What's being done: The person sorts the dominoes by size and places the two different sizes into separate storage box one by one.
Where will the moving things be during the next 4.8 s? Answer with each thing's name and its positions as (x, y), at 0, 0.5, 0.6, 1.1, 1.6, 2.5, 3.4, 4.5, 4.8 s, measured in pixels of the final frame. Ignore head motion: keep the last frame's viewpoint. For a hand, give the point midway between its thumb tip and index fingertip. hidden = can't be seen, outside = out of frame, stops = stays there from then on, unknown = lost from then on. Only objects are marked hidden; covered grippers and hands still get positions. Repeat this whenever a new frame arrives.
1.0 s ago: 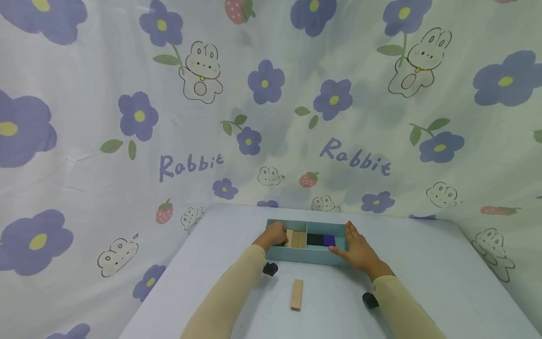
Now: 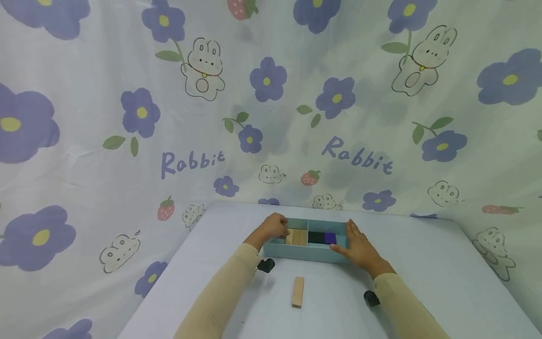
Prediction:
large light wooden domino block: (298, 292) (298, 292) (298, 292) (298, 292) (298, 292) (297, 290) (278, 240) (285, 235) (285, 236)
left hand: (280, 229) (284, 237) (284, 239) (287, 256) (290, 285) (288, 287) (268, 237) (272, 235) (272, 238)

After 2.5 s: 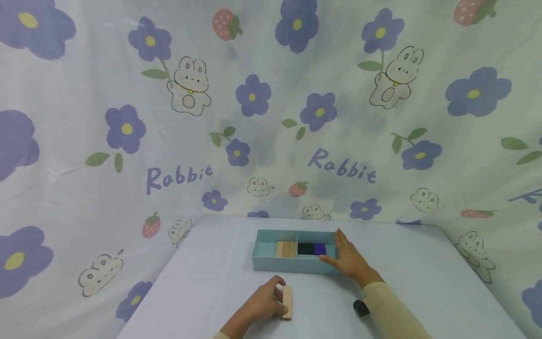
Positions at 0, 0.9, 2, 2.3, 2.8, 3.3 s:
large light wooden domino block: (287, 302) (267, 251) (274, 246) (274, 248) (274, 248) hidden
left hand: (277, 300) (256, 249) (261, 247) (261, 250) stops

